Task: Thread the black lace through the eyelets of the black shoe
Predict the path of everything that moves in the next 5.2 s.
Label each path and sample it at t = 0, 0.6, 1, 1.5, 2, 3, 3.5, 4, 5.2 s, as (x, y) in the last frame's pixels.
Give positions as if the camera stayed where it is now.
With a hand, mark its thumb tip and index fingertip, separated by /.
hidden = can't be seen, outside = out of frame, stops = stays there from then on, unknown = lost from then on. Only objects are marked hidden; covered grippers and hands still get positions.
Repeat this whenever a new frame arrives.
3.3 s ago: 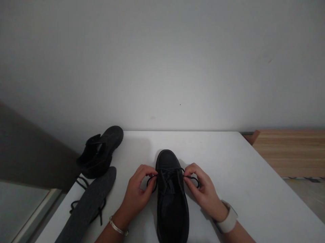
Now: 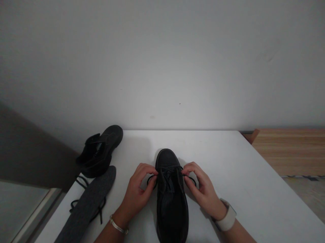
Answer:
black shoelace: (170, 171) (159, 175) (156, 176) (157, 176) (158, 176) (170, 191) (167, 177) (167, 178) (180, 199)
black leather shoe: (171, 196) (169, 197) (169, 196) (169, 197) (170, 197) (166, 204) stops
left hand: (154, 175)/(157, 177) (154, 177)/(158, 177) (154, 178)/(157, 178) (154, 178)/(156, 177) (153, 178)/(156, 178) (168, 183)/(173, 184) (137, 167)/(144, 174) (128, 176)/(141, 189) (122, 189)/(138, 209)
right hand: (187, 176)/(183, 176) (168, 184)/(165, 187) (168, 178)/(162, 178) (166, 177)/(162, 177) (171, 176)/(164, 179) (184, 192)/(180, 215) (178, 166)/(180, 167) (180, 176)/(181, 175) (206, 201)/(193, 201)

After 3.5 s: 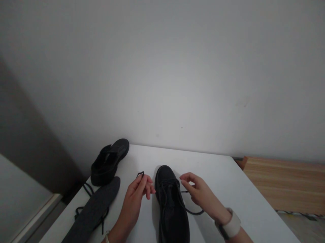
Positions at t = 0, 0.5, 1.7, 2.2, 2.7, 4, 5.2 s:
black shoelace: (170, 186) (171, 186) (182, 198) (183, 191) (186, 193) (184, 185) (169, 187)
left hand: (148, 174)/(151, 182) (143, 179)/(150, 193) (141, 186)/(152, 203) (146, 188)/(157, 202) (187, 199)/(189, 190) (164, 174)/(174, 184) (149, 186)/(150, 191)
right hand: (179, 178)/(180, 181) (182, 185)/(182, 186) (201, 200)/(192, 203) (205, 187)/(195, 191) (201, 190)/(200, 207) (212, 173)/(204, 182) (191, 195)/(188, 198)

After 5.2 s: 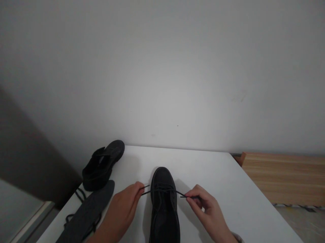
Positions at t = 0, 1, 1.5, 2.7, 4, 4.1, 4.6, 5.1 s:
left hand: (143, 189)/(145, 195) (149, 195)/(155, 198) (150, 197)/(155, 200) (153, 207)/(164, 202) (159, 201)/(159, 213) (160, 203)/(160, 217) (161, 204)/(157, 224) (157, 200)/(159, 213)
right hand: (187, 197)/(185, 199) (184, 199)/(179, 203) (182, 199)/(177, 201) (178, 206)/(166, 201) (180, 194)/(180, 203) (176, 194)/(177, 203) (182, 195)/(183, 193) (180, 195)/(175, 198)

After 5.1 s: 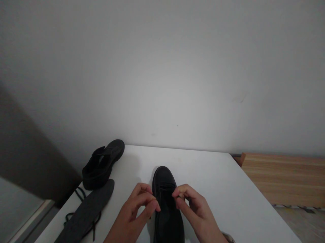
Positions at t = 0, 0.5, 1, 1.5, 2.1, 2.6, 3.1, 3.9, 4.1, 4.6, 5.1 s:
black shoelace: (166, 188) (172, 205) (171, 201) (168, 194) (167, 194) (167, 194) (167, 192) (167, 189) (167, 189) (168, 190) (173, 194)
black leather shoe: (167, 207) (167, 207) (167, 207) (167, 207) (167, 207) (167, 207) (167, 207) (169, 208) (169, 208) (170, 209) (172, 212)
left hand: (156, 199)/(158, 213) (176, 217)/(175, 236) (168, 207)/(177, 222) (143, 183)/(145, 183) (152, 200)/(155, 201) (152, 202)/(158, 205) (153, 201)/(161, 199) (159, 207)/(166, 202) (158, 205)/(165, 202) (156, 202)/(162, 201) (165, 203)/(170, 209)
right hand: (178, 195)/(174, 198) (186, 206)/(175, 202) (173, 196)/(170, 201) (198, 186)/(191, 191) (186, 198)/(183, 201) (190, 198)/(185, 200) (184, 201)/(177, 200) (171, 201)/(168, 200) (174, 204)/(168, 201) (177, 201)/(170, 204) (189, 193)/(184, 197)

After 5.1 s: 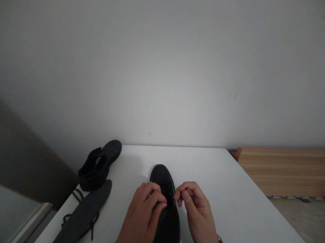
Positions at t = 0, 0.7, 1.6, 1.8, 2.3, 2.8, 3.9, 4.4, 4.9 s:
black shoelace: (168, 190) (166, 195) (164, 205) (163, 191) (164, 193) (163, 192) (168, 200) (167, 198) (166, 186)
left hand: (160, 200)/(165, 205) (164, 200)/(167, 194) (165, 204)/(170, 211) (161, 200)/(171, 202) (161, 197)/(165, 197) (153, 198)/(153, 201) (163, 199)/(166, 202) (161, 201)/(165, 202) (165, 198)/(170, 198)
right hand: (183, 188)/(178, 193) (166, 195)/(162, 198) (171, 207)/(158, 199) (172, 194)/(162, 188) (170, 194)/(164, 194) (180, 192)/(176, 194) (171, 205)/(168, 204) (173, 202)/(168, 201) (170, 191)/(166, 193)

